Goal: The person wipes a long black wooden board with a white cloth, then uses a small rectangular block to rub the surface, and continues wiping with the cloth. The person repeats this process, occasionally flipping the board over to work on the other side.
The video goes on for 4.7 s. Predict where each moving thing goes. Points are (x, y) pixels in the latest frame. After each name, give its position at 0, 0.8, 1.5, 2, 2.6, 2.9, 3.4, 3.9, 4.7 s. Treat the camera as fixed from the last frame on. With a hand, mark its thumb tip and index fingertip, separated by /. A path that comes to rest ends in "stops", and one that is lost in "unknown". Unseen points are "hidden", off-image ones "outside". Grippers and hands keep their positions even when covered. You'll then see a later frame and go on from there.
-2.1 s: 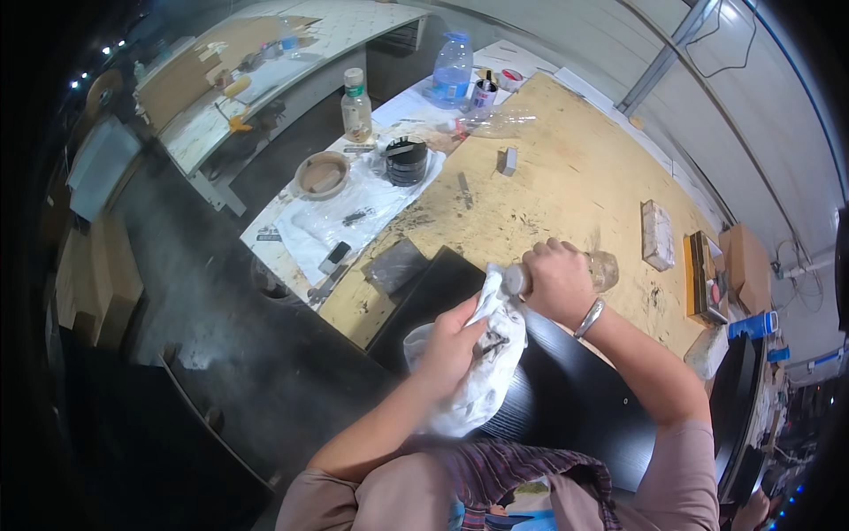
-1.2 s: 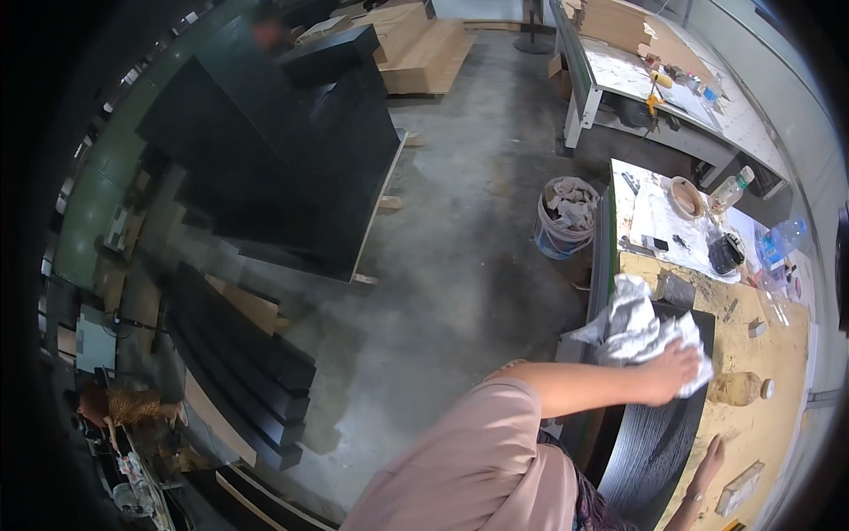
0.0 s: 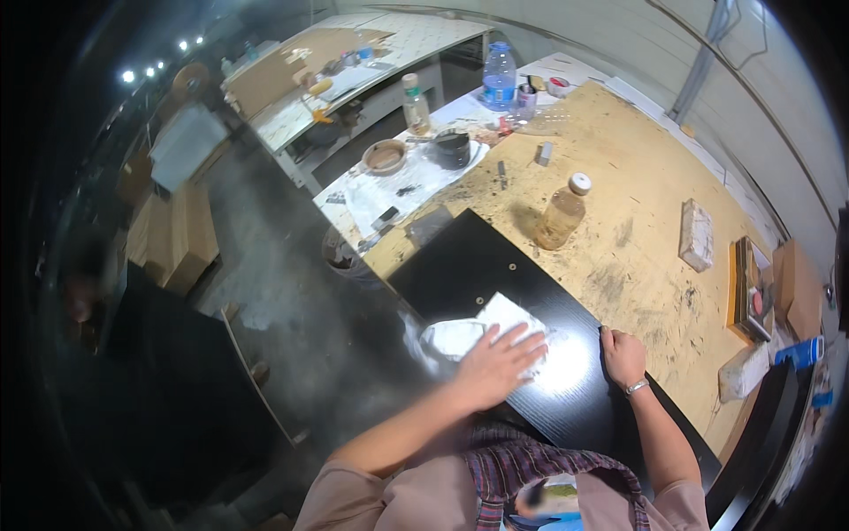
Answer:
white cloth: (480, 337) (421, 285) (464, 312) (492, 340) (437, 264) (509, 305) (642, 433) (666, 431) (512, 357)
left hand: (526, 377)/(542, 346) (441, 321)/(445, 285) (520, 342)/(531, 308) (573, 400)/(596, 363) (489, 284)/(483, 244) (559, 352)/(580, 306) (636, 526)/(671, 510) (668, 505)/(692, 489) (573, 375)/(581, 334)
right hand: (603, 329)/(609, 346) (595, 332)/(600, 352) (597, 331)/(602, 351) (601, 328)/(602, 351) (604, 332)/(600, 348) (663, 379)/(678, 373) (699, 492)/(680, 498) (698, 500)/(685, 490) (706, 461)/(714, 460)

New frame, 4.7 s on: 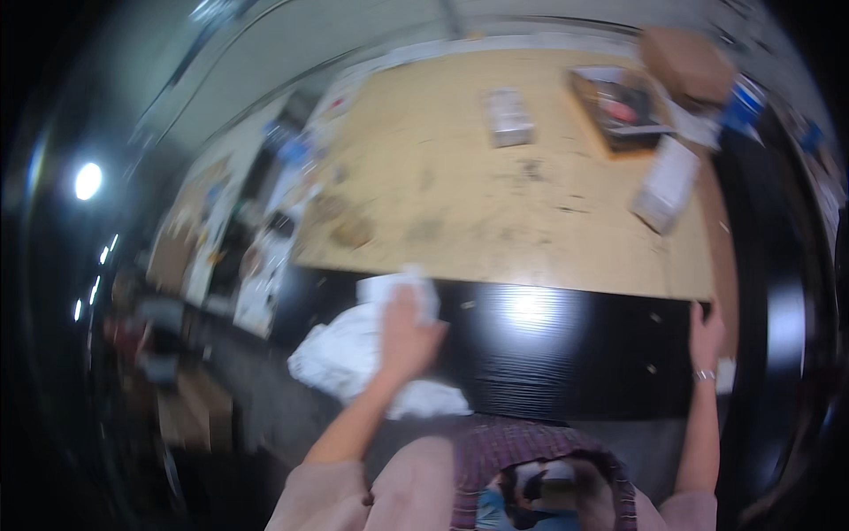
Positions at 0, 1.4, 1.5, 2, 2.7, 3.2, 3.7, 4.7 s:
white cloth: (361, 348) (370, 335) (366, 337) (303, 313) (279, 329) (245, 366) (257, 363) (282, 300)
small grey and black sanding block: (268, 305) (268, 305) (268, 305) (289, 297) (310, 280) (287, 288) (297, 258) (337, 236)
left hand: (439, 328)/(415, 291) (268, 319)/(262, 314) (279, 319)/(269, 311) (288, 318)/(288, 303) (265, 336)/(265, 317) (237, 373)/(237, 364) (250, 369)/(248, 359) (303, 278)/(299, 266)
right hand: (698, 304)/(712, 295) (389, 320)/(384, 313) (385, 323)/(376, 309) (295, 320)/(303, 300) (321, 291)/(310, 273) (296, 290)/(289, 286) (301, 259)/(298, 256) (334, 241)/(343, 236)

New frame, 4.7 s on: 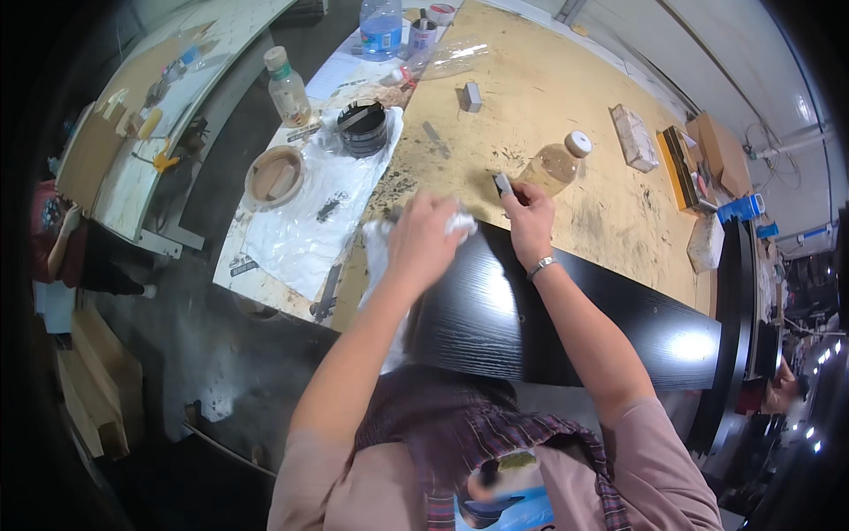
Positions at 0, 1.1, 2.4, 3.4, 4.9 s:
white cloth: (391, 259) (395, 318) (398, 316) (405, 316) (480, 352)
small grey and black sanding block: (504, 187) (495, 188) (533, 227) (558, 246) (309, 234)
left hand: (461, 235)/(455, 214) (421, 323)/(418, 302) (432, 327)/(436, 310) (400, 315)/(401, 297) (364, 268)/(349, 251)
right hand: (504, 194)/(504, 189) (499, 196)/(501, 188) (521, 233)/(528, 231) (571, 243)/(568, 253) (544, 342)/(543, 331)

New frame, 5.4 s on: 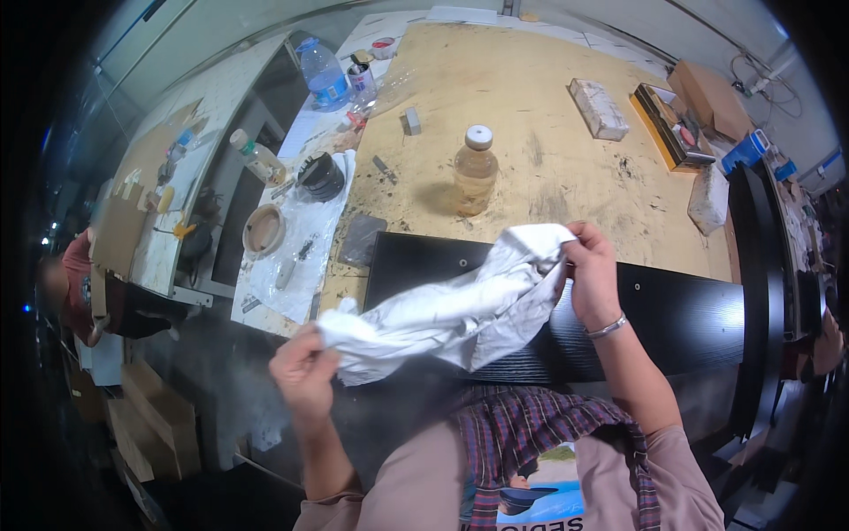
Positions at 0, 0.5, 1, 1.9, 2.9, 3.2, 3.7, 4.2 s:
white cloth: (458, 312) (463, 323) (456, 326) (501, 311) (428, 367) (411, 383) (438, 329) (442, 334)
white-capped bottle of amber liquid: (474, 173) (474, 173) (474, 173) (474, 173) (474, 173) (468, 174) (473, 204) (477, 195)
left hand: (335, 350)/(333, 341) (276, 380)/(282, 366) (286, 367)/(288, 361) (486, 314)/(488, 292) (431, 391)/(436, 370) (394, 389)/(398, 358) (425, 311)/(411, 268) (428, 327)/(421, 280)
right hand: (563, 246)/(559, 236) (636, 270)/(635, 259) (533, 306)/(529, 303) (562, 347)/(539, 337) (495, 196)/(504, 173) (446, 157)/(455, 151) (430, 270)/(433, 261) (433, 256)/(435, 246)

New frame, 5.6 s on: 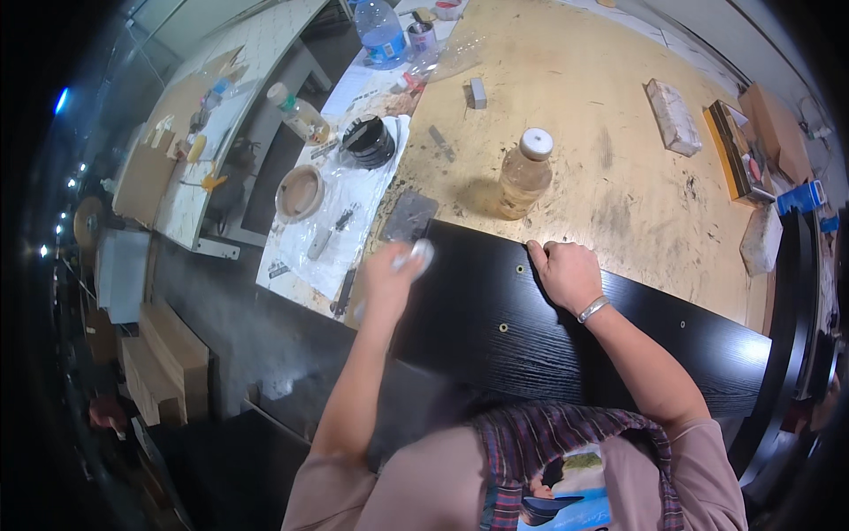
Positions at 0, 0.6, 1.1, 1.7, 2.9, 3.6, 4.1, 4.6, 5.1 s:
white cloth: (414, 259) (415, 256) (422, 249) (401, 358) (409, 291) (404, 327) (422, 243) (396, 383) (444, 371)
left hand: (418, 257)/(412, 252) (423, 265)/(412, 264) (429, 251)/(415, 253) (406, 338)/(391, 338) (422, 274)/(405, 281) (410, 305)/(395, 312) (429, 238)/(413, 244) (397, 365)/(384, 371) (455, 347)/(452, 332)
right hand: (528, 244)/(549, 267) (528, 244)/(550, 267) (532, 241)/(554, 264) (536, 239)/(558, 262) (532, 241)/(554, 265) (527, 238)/(550, 261) (529, 237)/(552, 258) (527, 238)/(552, 260) (524, 266)/(517, 252)

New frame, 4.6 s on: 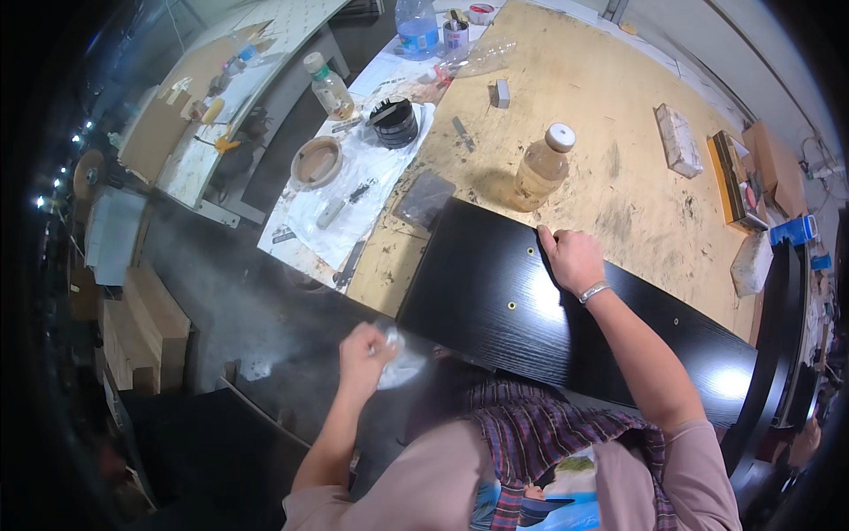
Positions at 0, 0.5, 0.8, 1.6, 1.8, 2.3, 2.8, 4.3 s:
white cloth: (394, 358) (456, 339) (511, 353) (510, 335) (514, 345) (410, 357) (326, 375) (359, 304)
small grey and black sanding block: (330, 212) (330, 212) (330, 212) (453, 252) (496, 263) (430, 273) (439, 209) (600, 253)
left hand: (397, 340)/(383, 345) (470, 314)/(468, 300) (419, 269)/(420, 252) (424, 269)/(448, 261) (480, 288)/(493, 268) (381, 366)/(375, 353) (316, 380)/(310, 369) (335, 296)/(335, 282)
right hand: (540, 228)/(559, 254) (539, 248)/(532, 237) (542, 323)/(527, 296) (495, 277)/(478, 257) (513, 261)/(491, 249) (450, 288)/(444, 271) (450, 223)/(443, 219) (595, 260)/(602, 267)

